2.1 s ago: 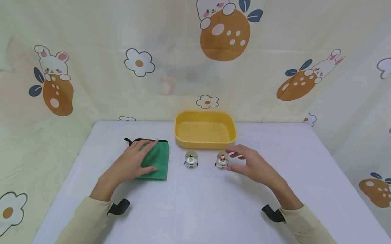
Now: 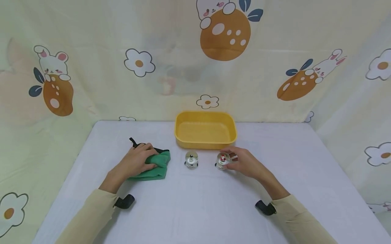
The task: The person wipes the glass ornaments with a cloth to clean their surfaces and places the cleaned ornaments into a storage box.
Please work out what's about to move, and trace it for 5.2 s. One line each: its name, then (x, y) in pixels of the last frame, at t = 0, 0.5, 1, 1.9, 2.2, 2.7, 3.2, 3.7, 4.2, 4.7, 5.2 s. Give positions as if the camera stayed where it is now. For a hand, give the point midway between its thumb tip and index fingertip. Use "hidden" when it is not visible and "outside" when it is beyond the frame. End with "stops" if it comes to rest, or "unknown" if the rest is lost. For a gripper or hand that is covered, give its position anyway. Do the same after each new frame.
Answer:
green cloth with black trim: (152, 163) (150, 163) (148, 160) (152, 156) (155, 154) (163, 154) (173, 151) (183, 150) (185, 150) (182, 150) (181, 151)
snow globe with red figure: (222, 161) (222, 160) (223, 161) (221, 160) (219, 157) (215, 151) (207, 148) (203, 147) (200, 144) (199, 144) (197, 145)
left hand: (165, 160) (163, 157) (160, 152) (164, 148) (166, 146) (172, 146) (182, 143) (192, 143) (194, 141) (190, 142) (190, 143)
right hand: (227, 159) (227, 159) (227, 160) (225, 159) (222, 155) (217, 149) (209, 145) (205, 146) (204, 144) (207, 148) (209, 149)

